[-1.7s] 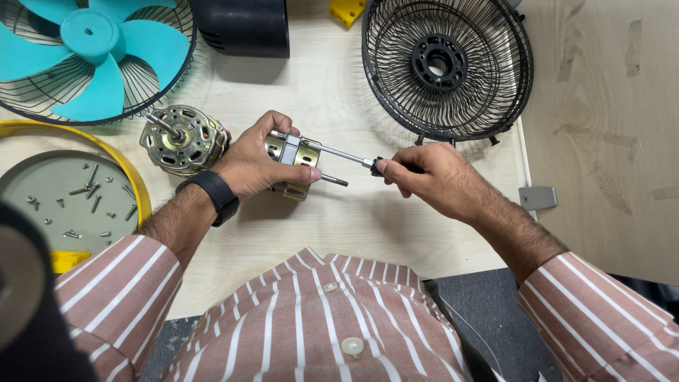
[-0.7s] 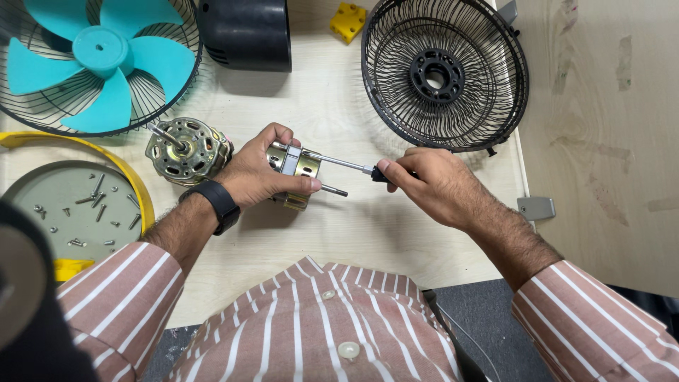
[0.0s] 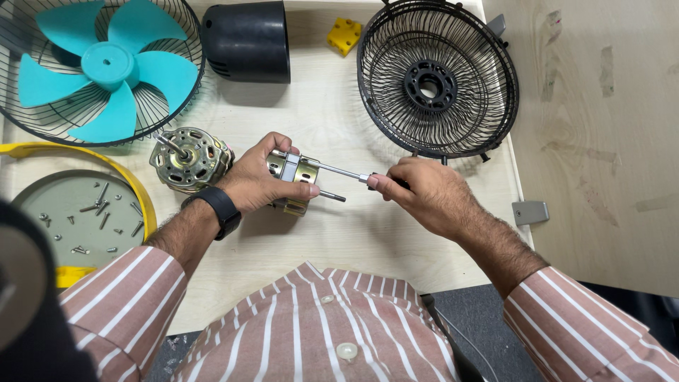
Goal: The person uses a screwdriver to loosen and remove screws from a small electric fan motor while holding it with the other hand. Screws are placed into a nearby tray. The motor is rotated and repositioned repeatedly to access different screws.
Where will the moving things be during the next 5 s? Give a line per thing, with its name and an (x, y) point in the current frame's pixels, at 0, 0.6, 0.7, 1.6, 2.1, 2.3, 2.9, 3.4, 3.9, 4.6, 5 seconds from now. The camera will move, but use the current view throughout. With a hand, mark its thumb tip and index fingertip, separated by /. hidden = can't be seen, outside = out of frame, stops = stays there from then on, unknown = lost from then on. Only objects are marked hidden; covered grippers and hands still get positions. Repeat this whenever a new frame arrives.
right hand: (372, 182)/(397, 203) (372, 182)/(387, 198) (370, 190)/(389, 189) (370, 196)/(385, 200) (369, 189)/(389, 199) (371, 201)/(389, 203) (370, 201)/(387, 204) (369, 186)/(385, 204) (371, 187)/(384, 206) (369, 196)/(381, 197) (378, 182)/(383, 198)

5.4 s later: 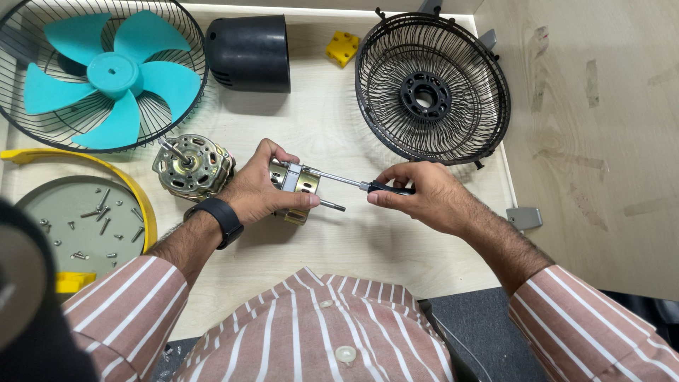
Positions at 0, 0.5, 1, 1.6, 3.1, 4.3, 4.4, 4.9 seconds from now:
right hand: (371, 194)/(383, 188) (371, 199)/(393, 208) (374, 199)/(386, 205) (372, 198)/(379, 204) (378, 191)/(387, 198) (373, 196)/(385, 187) (381, 175)/(387, 194) (371, 183)/(379, 188)

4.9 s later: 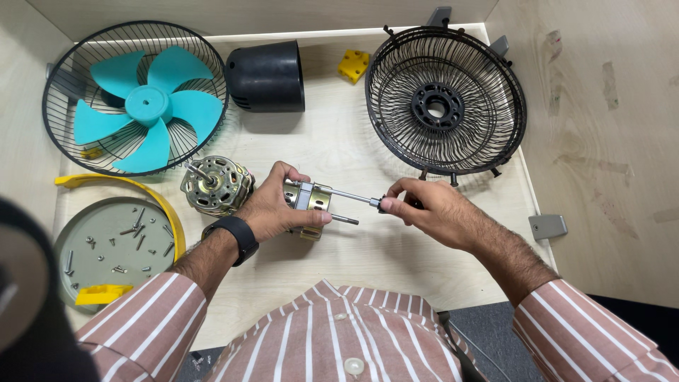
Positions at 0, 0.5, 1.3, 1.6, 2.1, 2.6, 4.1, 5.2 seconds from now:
black-handled screwdriver: (380, 203) (381, 205) (379, 205) (379, 206) (378, 209) (377, 190) (334, 172) (327, 181)
left hand: (328, 219)/(301, 180) (328, 219)/(301, 180) (328, 218)/(300, 181) (327, 218)/(300, 180) (328, 220)/(299, 182) (329, 217)/(300, 181) (287, 179)/(298, 183) (289, 177)/(296, 183)
right hand: (383, 200)/(392, 203) (381, 207)/(395, 217) (386, 203)/(399, 221) (384, 209)/(400, 218) (383, 223)/(405, 220) (363, 203)/(383, 215) (321, 190)/(322, 197) (306, 203)/(320, 193)

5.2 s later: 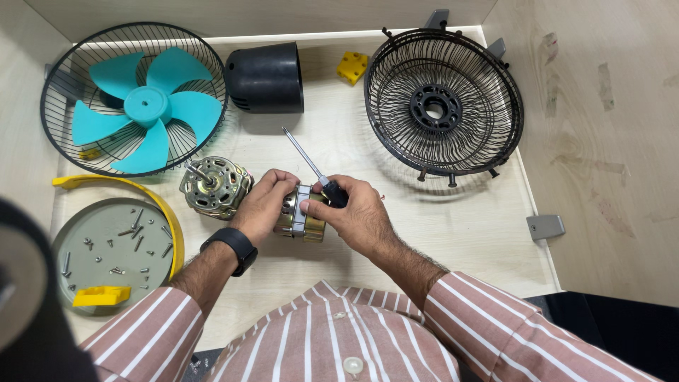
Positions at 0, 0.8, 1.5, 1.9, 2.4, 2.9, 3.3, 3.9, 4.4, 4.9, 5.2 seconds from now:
long metal screw: hidden hidden hidden hidden hidden (278, 194) (276, 193) (272, 191) (155, 216) (144, 245) hidden
left hand: (288, 179)/(296, 185) (280, 168)/(296, 183) (289, 187)/(295, 188) (287, 173)/(296, 191) (291, 182)/(293, 185) (295, 188)/(296, 190) (292, 184)/(293, 190) (292, 179)/(286, 184) (184, 208)/(170, 208) (155, 254)/(151, 251) (172, 207)/(164, 201)

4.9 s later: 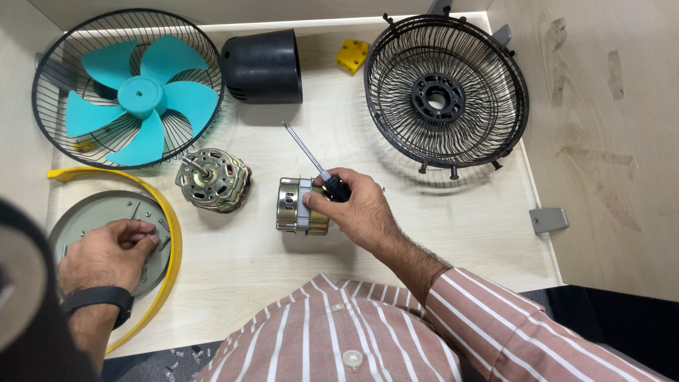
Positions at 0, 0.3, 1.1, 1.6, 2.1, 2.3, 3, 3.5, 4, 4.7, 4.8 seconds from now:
long metal screw: hidden hidden hidden hidden hidden hidden (297, 180) (153, 216) (140, 238) stops
left hand: (154, 245)/(149, 241) (167, 197)/(159, 191) (311, 206)/(287, 178) (308, 200)/(299, 179) (310, 197)/(303, 182) (309, 198)/(303, 183) (289, 182)/(290, 180) (160, 224)/(154, 213) (149, 247)/(135, 241) (252, 207)/(246, 185) (290, 230)/(278, 177)
right hand: (310, 197)/(321, 189) (312, 196)/(321, 189) (312, 195)/(320, 187) (314, 192)/(324, 187) (325, 181)/(328, 187) (327, 186)/(332, 193) (309, 193)/(319, 183) (294, 211)/(315, 182) (294, 210)/(314, 182) (299, 209)/(314, 179) (301, 208)/(315, 176)

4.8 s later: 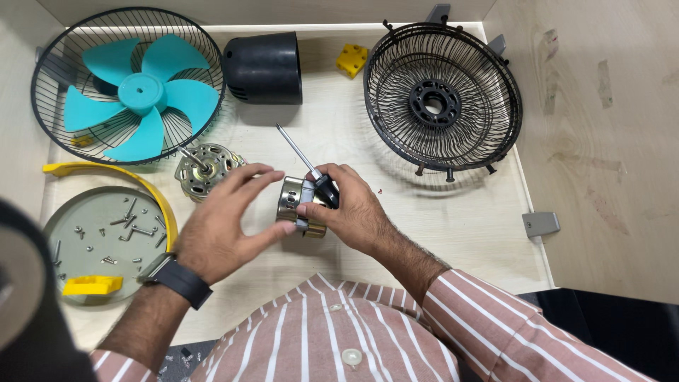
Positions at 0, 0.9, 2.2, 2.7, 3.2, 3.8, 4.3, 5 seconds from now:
brass and silver fan motor: (302, 208) (308, 197) (315, 196) (315, 195) (311, 163) (312, 144) (312, 144) hidden
black-handled screwdriver: (317, 176) (329, 178) (335, 185) (336, 185) (365, 175) (375, 172) stops
left hand: (290, 228)/(280, 175) (305, 230)/(303, 170) (304, 221)/(300, 171) (306, 217)/(301, 169) (297, 180)/(310, 149) (298, 161)/(312, 131) (297, 159)/(313, 131) unknown
right hand: (300, 208)/(315, 175) (313, 220)/(329, 179) (324, 215)/(331, 180) (323, 214)/(329, 180) (361, 185)/(371, 176) (371, 181)/(382, 174) stops

